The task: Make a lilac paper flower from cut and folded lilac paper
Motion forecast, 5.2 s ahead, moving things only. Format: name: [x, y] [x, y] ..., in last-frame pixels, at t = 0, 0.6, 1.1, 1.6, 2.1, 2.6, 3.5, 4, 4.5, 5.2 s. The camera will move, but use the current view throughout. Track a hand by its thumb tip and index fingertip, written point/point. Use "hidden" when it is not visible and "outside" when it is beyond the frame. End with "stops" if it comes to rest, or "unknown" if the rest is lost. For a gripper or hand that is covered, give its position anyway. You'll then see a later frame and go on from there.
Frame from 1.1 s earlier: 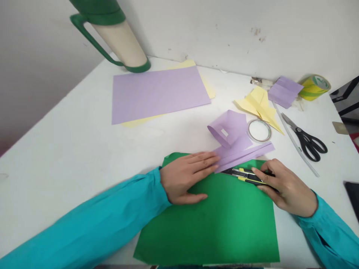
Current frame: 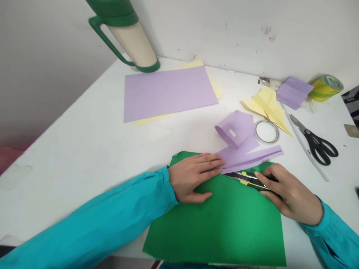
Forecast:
black and yellow utility knife: [254, 181] [293, 147] [310, 161] stops
wide lilac paper strip: [245, 159] [256, 161] [250, 169] [290, 159] [266, 144] [262, 158] [259, 125] [243, 140] [243, 144] [258, 145]
narrow lilac paper strip: [247, 165] [263, 175] [262, 234] [215, 191] [223, 211] stops
folded lilac paper cone: [235, 129] [235, 129] [235, 129] [235, 129] [235, 129] [235, 129] [235, 129] [235, 129] [247, 119] [261, 122]
left hand: [209, 193]/[226, 172] [229, 184]/[231, 178] [215, 187]/[224, 187] [204, 157]/[205, 151] [246, 146]/[241, 146] [276, 140]/[269, 152] [251, 116]/[245, 131] [234, 128]/[240, 128] [247, 124]/[246, 125] [261, 138]/[258, 138]
right hand: [264, 192]/[251, 176] [296, 157]/[297, 146] [265, 169]/[262, 157] [281, 163]/[280, 163] [256, 149]/[255, 165] [258, 174]/[244, 161] [265, 147]/[262, 125] [248, 152]/[249, 134] [247, 155]/[252, 148] [255, 141]/[259, 149]

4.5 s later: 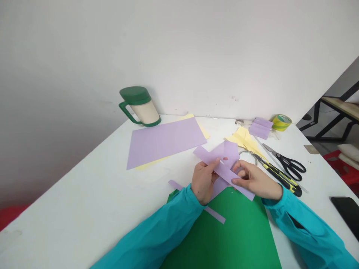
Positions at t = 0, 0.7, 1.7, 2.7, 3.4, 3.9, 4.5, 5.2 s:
wide lilac paper strip: [224, 172] [232, 171] [226, 211] [225, 223] stops
folded lilac paper cone: [225, 153] [235, 154] [231, 156] [226, 161] [226, 164] [226, 163] [226, 159] [225, 154]
left hand: [224, 158]/[225, 158] [234, 165]/[234, 166] [225, 154]/[227, 160] [234, 170]/[225, 161] [235, 171]/[226, 163] [236, 170]/[226, 163] [236, 172]/[229, 167] [233, 176]/[233, 174]
right hand: [229, 181]/[233, 175] [232, 168]/[238, 174] [234, 203]/[239, 202] [238, 175]/[233, 171] [239, 174]/[233, 172] [239, 174]/[233, 172] [239, 173]/[234, 172] [238, 174]/[234, 178]

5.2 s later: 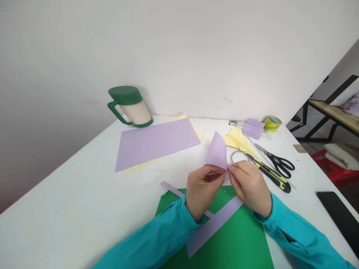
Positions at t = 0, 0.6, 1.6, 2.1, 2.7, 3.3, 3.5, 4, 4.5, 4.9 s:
wide lilac paper strip: [218, 221] [218, 221] [218, 221] [215, 221] [216, 227] [233, 167] [231, 168] [231, 165] [230, 167] [229, 168]
folded lilac paper cone: [218, 153] [217, 153] [213, 142] [210, 143] [213, 145] [228, 156] stops
left hand: [226, 174]/[225, 173] [226, 173]/[225, 173] [215, 156]/[206, 155] [212, 154]/[202, 152] [214, 155]/[205, 154] [227, 167]/[222, 162] [227, 168]/[224, 162] stops
right hand: [230, 173]/[226, 177] [231, 171]/[226, 174] [246, 169]/[245, 172] [233, 203]/[233, 206] [224, 221]/[227, 221] [229, 171]/[232, 169] [227, 171]/[230, 170] [229, 167]/[231, 168] [226, 168]/[230, 171] [226, 168]/[230, 171]

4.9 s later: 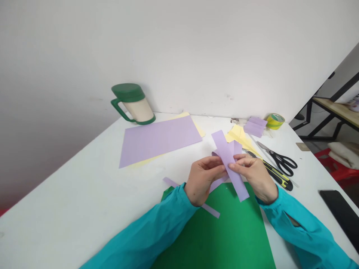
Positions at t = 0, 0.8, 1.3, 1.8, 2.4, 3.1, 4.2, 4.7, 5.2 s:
wide lilac paper strip: [230, 164] [231, 164] [231, 164] [231, 165] [229, 168] [224, 166] [215, 159] [215, 160] [222, 158]
folded lilac paper cone: [231, 153] [227, 155] [227, 154] [236, 152] [238, 152] [237, 154] [225, 137] [229, 143] [233, 151]
left hand: [230, 166]/[225, 160] [231, 166]/[225, 162] [233, 171]/[226, 165] [231, 168]/[225, 161] [234, 171]/[230, 165] [226, 159]/[219, 164] [220, 153]/[216, 156] [216, 149]/[210, 155] [231, 167]/[230, 173]
right hand: [227, 165]/[231, 168] [227, 164]/[231, 168] [226, 164]/[230, 168] [229, 161]/[236, 167] [229, 164]/[230, 173] [231, 188]/[216, 171] [222, 175]/[225, 194] [252, 156]/[241, 155] [223, 170]/[221, 186]

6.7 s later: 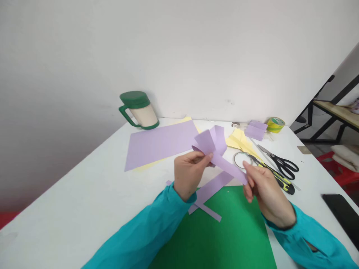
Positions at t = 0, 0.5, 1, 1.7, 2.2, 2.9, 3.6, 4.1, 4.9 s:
wide lilac paper strip: [218, 159] [228, 176] [229, 186] [232, 200] [231, 204] [233, 181] [226, 197] [221, 200] [219, 197]
folded lilac paper cone: [217, 141] [233, 164] [232, 162] [239, 188] [240, 208] [231, 165] [245, 196] [240, 196] [238, 204]
left hand: [215, 154]/[211, 159] [232, 176]/[228, 180] [232, 181]/[233, 188] [235, 193]/[233, 201] [231, 206]/[226, 211] [226, 181]/[227, 194] [232, 184]/[230, 190] [230, 186]/[227, 192] [228, 186]/[226, 192]
right hand: [243, 162]/[252, 188] [241, 166]/[233, 156] [232, 187]/[220, 173] [264, 172]/[229, 168] [257, 204]/[249, 153] [253, 157]/[224, 178] [261, 195]/[229, 161] [236, 215]/[225, 161] [233, 195]/[228, 159]

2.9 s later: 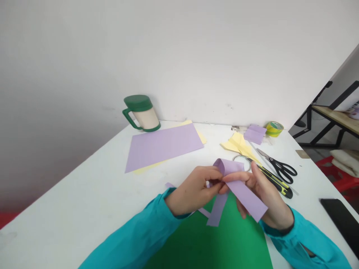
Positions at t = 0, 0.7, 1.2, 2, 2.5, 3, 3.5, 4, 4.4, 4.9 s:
wide lilac paper strip: [231, 184] [224, 199] [219, 201] [217, 199] [216, 197] [215, 197] [223, 175] [230, 181] [229, 179] [223, 169]
folded lilac paper cone: [229, 168] [241, 198] [237, 197] [235, 206] [236, 207] [242, 194] [228, 157] [235, 162] [248, 161] [235, 153]
left hand: [224, 183]/[225, 196] [229, 187]/[228, 192] [227, 188]/[225, 194] [225, 188]/[223, 194] [223, 186]/[215, 189] [220, 188]/[214, 192] [220, 170]/[221, 180] [226, 176]/[227, 188] [230, 177]/[231, 184] [226, 165]/[225, 175]
right hand: [250, 160]/[222, 180] [256, 197]/[227, 164] [233, 216]/[223, 164] [231, 197]/[226, 162] [229, 186]/[224, 162] [237, 173]/[242, 144] [245, 160]/[242, 181] [229, 175]/[222, 193] [248, 176]/[235, 164] [223, 171]/[218, 190]

